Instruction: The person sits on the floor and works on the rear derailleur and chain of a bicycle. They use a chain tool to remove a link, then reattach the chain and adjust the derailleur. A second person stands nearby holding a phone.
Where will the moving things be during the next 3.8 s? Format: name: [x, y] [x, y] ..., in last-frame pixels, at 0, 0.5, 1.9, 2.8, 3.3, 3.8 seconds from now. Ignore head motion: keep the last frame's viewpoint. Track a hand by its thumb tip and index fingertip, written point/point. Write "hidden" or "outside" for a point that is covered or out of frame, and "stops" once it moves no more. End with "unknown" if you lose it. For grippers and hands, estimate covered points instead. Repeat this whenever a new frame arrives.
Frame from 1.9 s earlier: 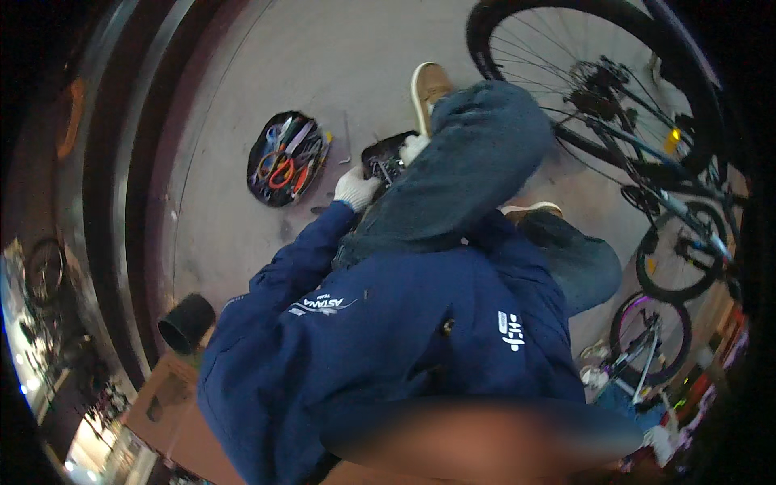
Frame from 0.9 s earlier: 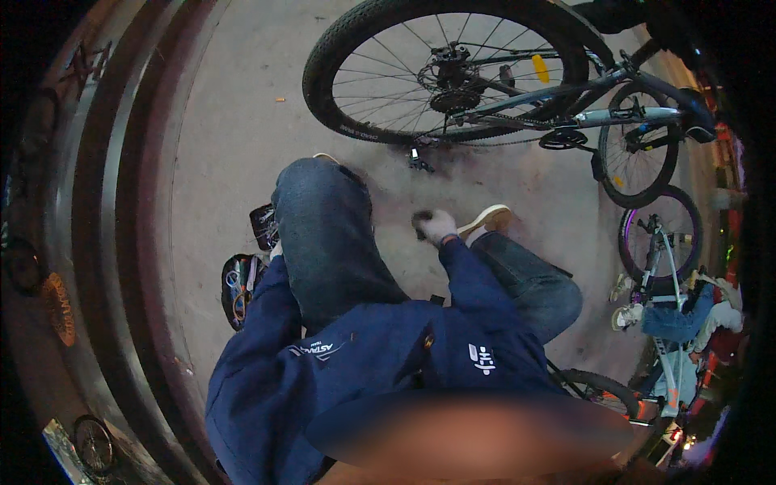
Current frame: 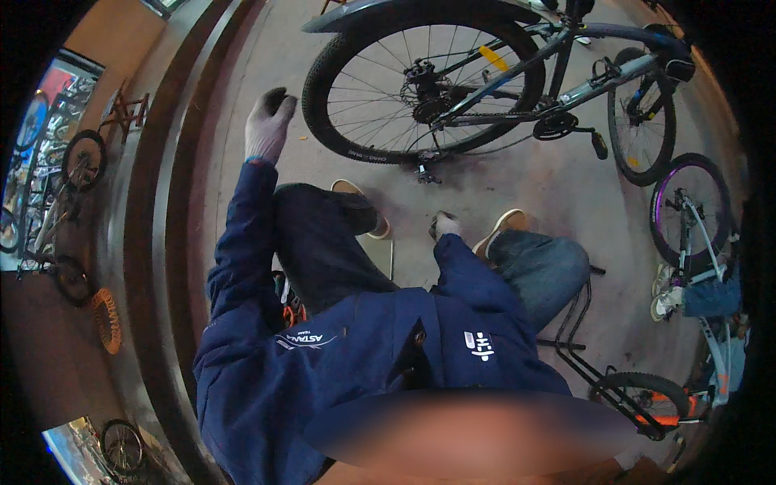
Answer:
small silver hex key: [434, 222] [486, 79] stops
left hand: [292, 99]/[283, 91] [321, 116]/[311, 101] [270, 86]/[274, 82] [274, 86]/[280, 84] [278, 87]/[284, 85] [284, 88]/[288, 87]
right hand: [438, 211]/[436, 213] [499, 88]/[505, 101] [489, 82]/[501, 100] stops

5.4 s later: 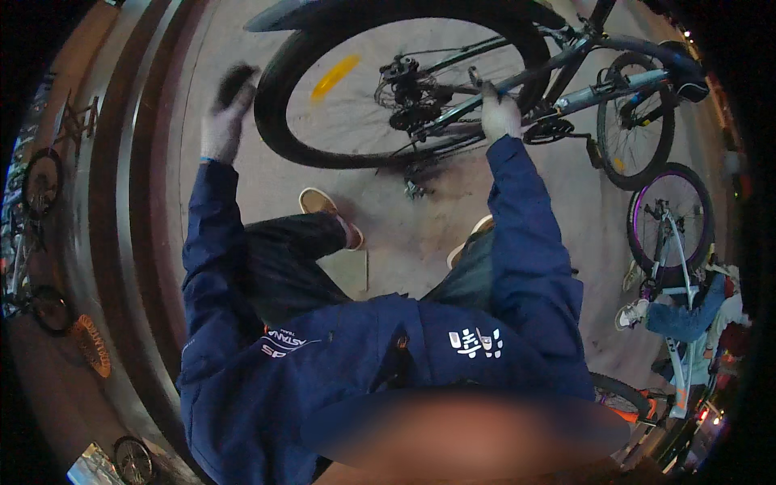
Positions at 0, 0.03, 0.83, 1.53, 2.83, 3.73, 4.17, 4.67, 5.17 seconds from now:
gray-blue mountain bicycle: [500, 91] [499, 91] [501, 91] [501, 91] [500, 92] [500, 94] [501, 100] [502, 104] [515, 116]
left hand: [256, 108]/[248, 86] [241, 97]/[231, 75] [218, 90]/[221, 82] [222, 93]/[224, 83] [224, 92]/[227, 83] [243, 87]/[240, 77] [281, 165]/[275, 148] [269, 207]/[260, 196] [251, 209]/[254, 203]
right hand: [484, 82]/[490, 100] [483, 82]/[490, 100] [486, 81]/[492, 97] [485, 80]/[493, 97] [486, 80]/[489, 97] [482, 85]/[493, 101] [487, 89]/[503, 107] [516, 101]/[516, 117] [551, 124]/[541, 124]

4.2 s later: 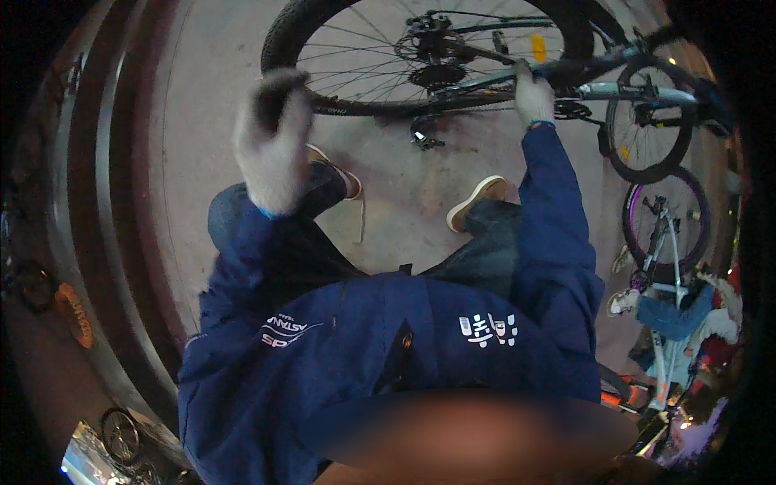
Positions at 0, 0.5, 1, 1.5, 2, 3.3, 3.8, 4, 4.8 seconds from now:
gray-blue mountain bicycle: [527, 73] [529, 76] [537, 91] [533, 78] [507, 79] stops
black rear derailleur: [424, 137] [424, 137] [424, 137] [424, 137] [424, 137] [418, 165] [372, 138] [380, 142] [419, 172]
left hand: [301, 100]/[294, 81] [272, 154]/[262, 141] [248, 156]/[252, 150] [267, 161]/[273, 151] [328, 144]/[323, 127] [418, 197]/[416, 169] [385, 150]/[379, 137] [386, 141]/[393, 137] [428, 198]/[424, 174]
right hand: [518, 59]/[527, 80] [545, 76]/[542, 92] [575, 106]/[565, 103] [531, 80]/[540, 92] [476, 139]/[477, 143] [421, 169]/[428, 173] [406, 177]/[413, 175] [438, 188]/[437, 183] [470, 166]/[468, 157]

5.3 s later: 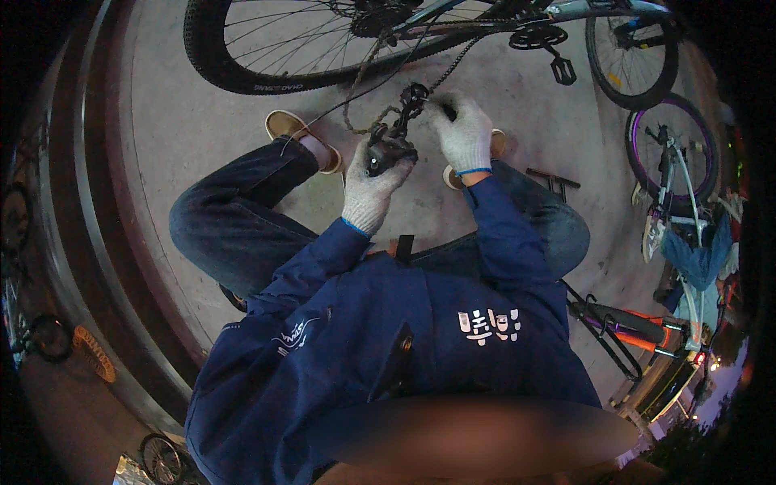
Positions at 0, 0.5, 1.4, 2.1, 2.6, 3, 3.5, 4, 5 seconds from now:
small silver hex key: [428, 104] [424, 102] [421, 104] [432, 92] [432, 95] [432, 98] [421, 103] [419, 104] [410, 103]
left hand: [405, 164]/[392, 137] [407, 163]/[393, 136] [410, 165]/[396, 137] [402, 149]/[394, 129] [403, 147]/[395, 126] [400, 149]/[395, 128] [399, 152]/[390, 131] [399, 153]/[390, 135] [405, 158]/[398, 133]
right hand: [431, 108]/[439, 100] [425, 105]/[433, 101] [418, 110]/[429, 107] [439, 102]/[439, 88] [423, 109]/[419, 91] [439, 104]/[442, 95] [433, 113]/[440, 108] [428, 112]/[435, 107] [418, 114]/[428, 108]

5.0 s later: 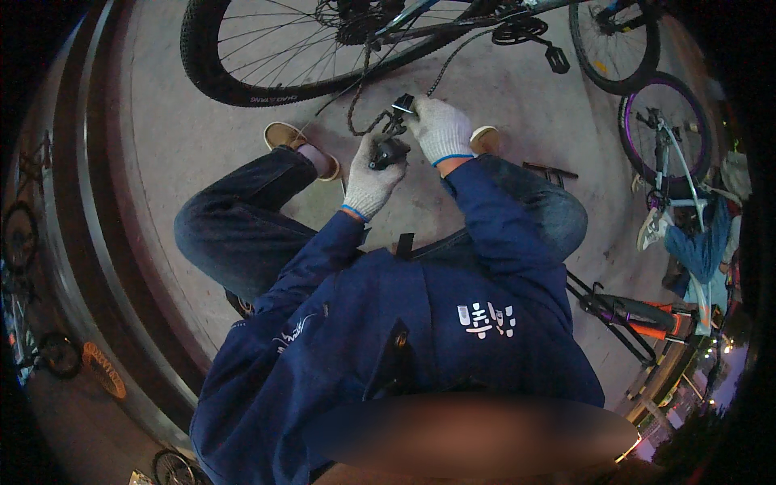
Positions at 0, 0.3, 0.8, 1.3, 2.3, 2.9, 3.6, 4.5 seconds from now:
right hand: [411, 118]/[420, 112] [423, 119]/[428, 111] [414, 116]/[422, 111] [410, 111]/[407, 119] [408, 115]/[406, 124] [407, 122]/[407, 119] [404, 120]/[415, 120] [414, 117]/[416, 102]

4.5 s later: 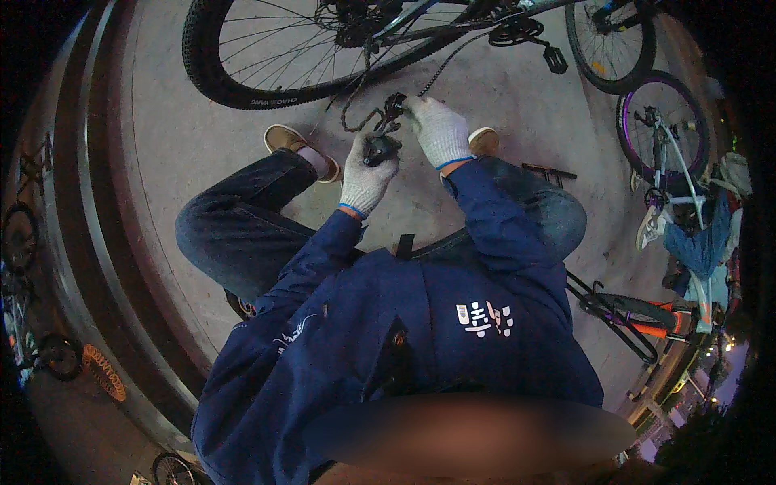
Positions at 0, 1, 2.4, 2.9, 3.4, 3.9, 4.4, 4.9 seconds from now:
black rear derailleur: [383, 138] [385, 139] [388, 140] [374, 134] [365, 130] [363, 126] stops
small round jockey pulley: [395, 104] [396, 105] [401, 108] [399, 146] stops
left hand: [394, 159]/[387, 143] [396, 156]/[388, 142] [397, 161]/[389, 140] [386, 152]/[378, 137] [375, 147]/[369, 135] [376, 149]/[367, 132] [369, 141]/[363, 125] [373, 143]/[365, 128]
right hand: [411, 119]/[414, 105] [405, 117]/[412, 102] [412, 123]/[419, 118] [415, 146]/[404, 136] [404, 130]/[404, 130] [406, 98]/[399, 113] [407, 109]/[401, 118] [405, 97]/[402, 105]

